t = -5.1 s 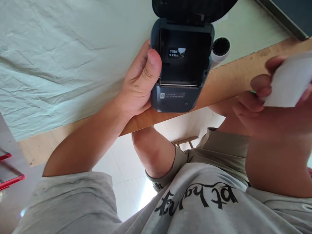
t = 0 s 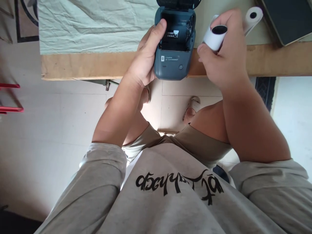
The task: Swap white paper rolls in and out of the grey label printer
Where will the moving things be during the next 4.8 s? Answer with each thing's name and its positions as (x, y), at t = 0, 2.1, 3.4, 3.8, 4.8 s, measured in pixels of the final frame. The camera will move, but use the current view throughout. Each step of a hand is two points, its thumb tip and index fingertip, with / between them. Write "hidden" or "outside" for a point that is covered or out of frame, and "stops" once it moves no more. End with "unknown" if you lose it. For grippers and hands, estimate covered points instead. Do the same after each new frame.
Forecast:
grey label printer: (175, 42) (170, 30) (175, 31) (173, 34) (161, 20)
white paper roll with wide black core: (214, 38) (181, 2) (173, 43) (170, 48) (155, 37)
left hand: (164, 19)/(181, 27) (161, 17)/(166, 19) (170, 65)/(161, 4) (166, 41)/(167, 21) (142, 16)/(155, 20)
right hand: (203, 49)/(209, 31) (184, 38)/outside (213, 3)/outside (175, 41)/(182, 5) (164, 29)/outside

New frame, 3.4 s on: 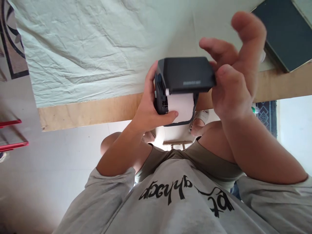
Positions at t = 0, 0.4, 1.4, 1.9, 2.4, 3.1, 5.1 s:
grey label printer: (179, 91) (179, 94) (164, 84) (163, 85) (168, 86) stops
white paper roll with wide black core: (180, 104) (180, 117) (162, 107) (159, 108) (170, 88) (216, 68) (201, 71)
white paper roll with narrow core: (262, 56) (262, 56) (262, 56) (262, 56) (262, 56) (262, 56) (191, 87)
left hand: (178, 117)/(159, 62) (173, 105)/(169, 79) (142, 79)/(158, 86) (141, 78)/(153, 84) (153, 80)/(165, 78) (150, 76)/(164, 81) (155, 83)/(166, 79)
right hand: (221, 73)/(234, 19) (182, 104)/(184, 66) (169, 94)/(173, 52) (170, 104)/(176, 55) (182, 78)/(180, 72) (218, 68)/(201, 61) (189, 105)/(195, 81)

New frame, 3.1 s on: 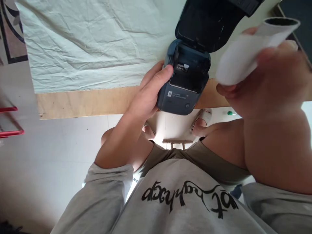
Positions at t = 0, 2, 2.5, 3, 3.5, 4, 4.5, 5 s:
white paper roll with wide black core: (258, 49) (224, 63) stops
white paper roll with narrow core: (290, 45) (218, 75) (193, 65) (184, 81) (187, 84) (185, 98) (181, 102) (183, 102)
left hand: (168, 60)/(182, 69) (174, 69)/(184, 67) (172, 73)/(178, 66) (174, 83)/(176, 52) (181, 100)/(179, 45) (181, 99)/(178, 46) (171, 71)/(185, 62) (162, 57)/(188, 53)
right hand: (256, 51)/(228, 47) (211, 96)/(224, 67) (197, 73)/(198, 66) (181, 102)/(182, 98) (235, 65)/outside (202, 92)/(198, 80) (199, 94)/(193, 73) (220, 87)/(205, 73)

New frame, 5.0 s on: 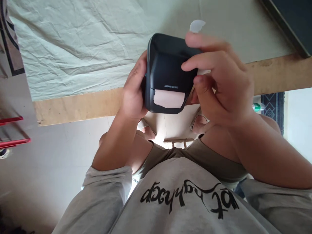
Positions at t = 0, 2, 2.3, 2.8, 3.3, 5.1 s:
white paper roll with wide black core: (201, 68) (201, 68) (201, 68) (209, 53) (211, 66) (187, 65)
white paper roll with narrow core: (169, 99) (286, 11) (262, 23) (254, 27) stops
left hand: (142, 55)/(168, 49) (147, 58)/(167, 58) (147, 57)/(168, 56) (146, 57)/(168, 57) (148, 59)/(168, 60) (157, 74)/(163, 54)
right hand: (203, 81)/(186, 67) (275, 20)/outside (233, 54)/(260, 9) (207, 73)/(217, 30) (207, 83)/(213, 53) (193, 84)/(194, 58)

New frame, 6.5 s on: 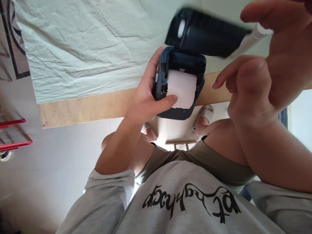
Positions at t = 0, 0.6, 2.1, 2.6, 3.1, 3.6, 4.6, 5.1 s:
grey label printer: (179, 82) (181, 83) (178, 69) (180, 71) (179, 70) (179, 69) (176, 73) (177, 73)
white paper roll with wide black core: (182, 86) (178, 106) (177, 93) (176, 93) (182, 68) (182, 80) (265, 47) (220, 56)
left hand: (176, 103)/(169, 50) (164, 77)/(173, 55) (152, 66)/(166, 71) (153, 65)/(169, 68) (159, 62)/(178, 59) (162, 63)/(181, 63) (156, 65)/(174, 66) (156, 63)/(172, 63)

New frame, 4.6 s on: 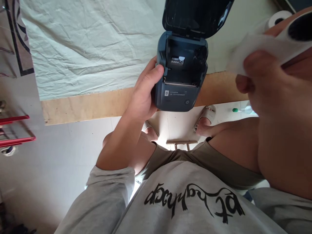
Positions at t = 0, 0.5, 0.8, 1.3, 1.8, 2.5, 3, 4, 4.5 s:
white paper roll with wide black core: (275, 45) (226, 55) (222, 59) (222, 59) (222, 59) (222, 59) (222, 59) (222, 59) hidden
white paper roll with narrow core: (275, 21) (275, 21) (275, 21) (266, 37) (259, 43) (267, 42) (198, 62) (185, 80) (179, 102)
left hand: (160, 62)/(179, 64) (160, 61)/(177, 61) (161, 62)/(176, 62) (164, 62)/(179, 64) (163, 62)/(180, 64) (163, 63)/(180, 62) (171, 70)/(174, 58) (180, 93)/(173, 46) (172, 79)/(174, 52)
right hand: (247, 61)/(248, 51) (220, 73)/(233, 26) unknown

